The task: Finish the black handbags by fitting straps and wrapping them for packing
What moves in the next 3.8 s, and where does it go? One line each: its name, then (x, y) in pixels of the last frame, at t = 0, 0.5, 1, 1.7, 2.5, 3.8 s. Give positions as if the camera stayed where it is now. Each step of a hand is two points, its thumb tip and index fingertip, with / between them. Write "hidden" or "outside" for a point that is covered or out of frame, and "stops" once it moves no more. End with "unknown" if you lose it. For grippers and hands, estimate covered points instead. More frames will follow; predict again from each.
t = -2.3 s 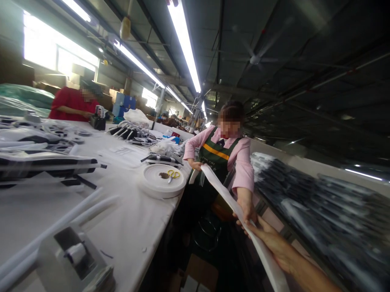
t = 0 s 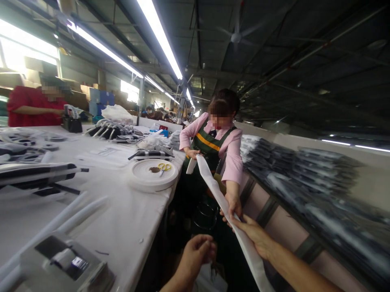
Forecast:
bundle of long white wrapping strips: (227, 209) (222, 217) (219, 220) (222, 223) stops
left hand: (214, 239)/(212, 240) (224, 209)/(225, 214) (218, 220)/(215, 223) (221, 228)/(216, 234) (222, 230)/(216, 237) (224, 231)/(215, 237)
right hand: (229, 215)/(228, 215) (227, 227)/(232, 218) (223, 237)/(221, 237) (224, 238)/(221, 239) (221, 239)/(218, 239) (221, 241)/(219, 241)

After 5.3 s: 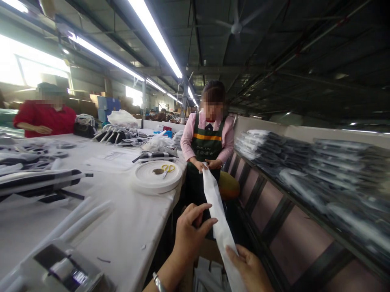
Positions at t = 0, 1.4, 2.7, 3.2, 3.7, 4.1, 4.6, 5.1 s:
bundle of long white wrapping strips: (219, 221) (222, 246) outside hidden outside outside outside outside
left hand: (214, 218)/(212, 207) (224, 255)/(216, 257) outside unknown
right hand: (227, 246)/(221, 248) (221, 257)/(222, 258) (234, 235)/(234, 233) outside unknown

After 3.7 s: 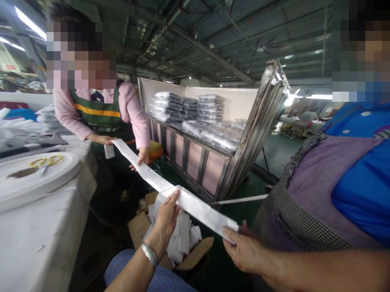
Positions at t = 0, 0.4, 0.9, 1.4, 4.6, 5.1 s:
bundle of long white wrapping strips: (174, 193) (171, 194) (164, 210) (149, 218) (130, 188) (138, 204)
left hand: (179, 192)/(180, 191) (177, 195)/(179, 194) (169, 225)/(169, 222) (172, 242)/(157, 229) unknown
right hand: (234, 214)/(226, 226) (212, 229)/(214, 232) (192, 243)/(194, 252) outside (125, 225)/(127, 222) (113, 201)/(114, 200)

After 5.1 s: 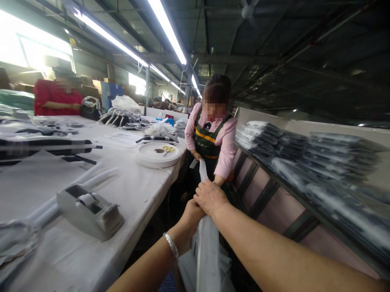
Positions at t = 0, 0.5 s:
bundle of long white wrapping strips: (207, 225) (205, 192)
left hand: (214, 203)/(210, 204) (204, 202)/(199, 186)
right hand: (191, 203)/(191, 203) (200, 216)/(199, 218)

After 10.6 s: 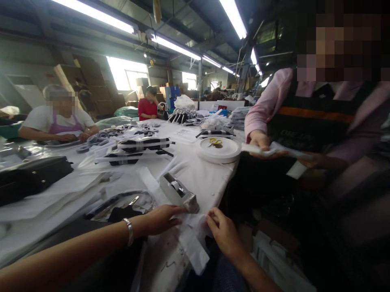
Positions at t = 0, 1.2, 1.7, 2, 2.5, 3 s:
thin stack of white wrapping strips: (177, 217) (183, 229) stops
single translucent white wrapping strip: (195, 221) (222, 241) (244, 217) (253, 198) (258, 183) (260, 182)
left hand: (183, 223)/(189, 212) (184, 221)/(191, 221) (204, 147)/(209, 144) (265, 116)/(281, 117) (277, 128)/(292, 130) (281, 137)/(292, 138)

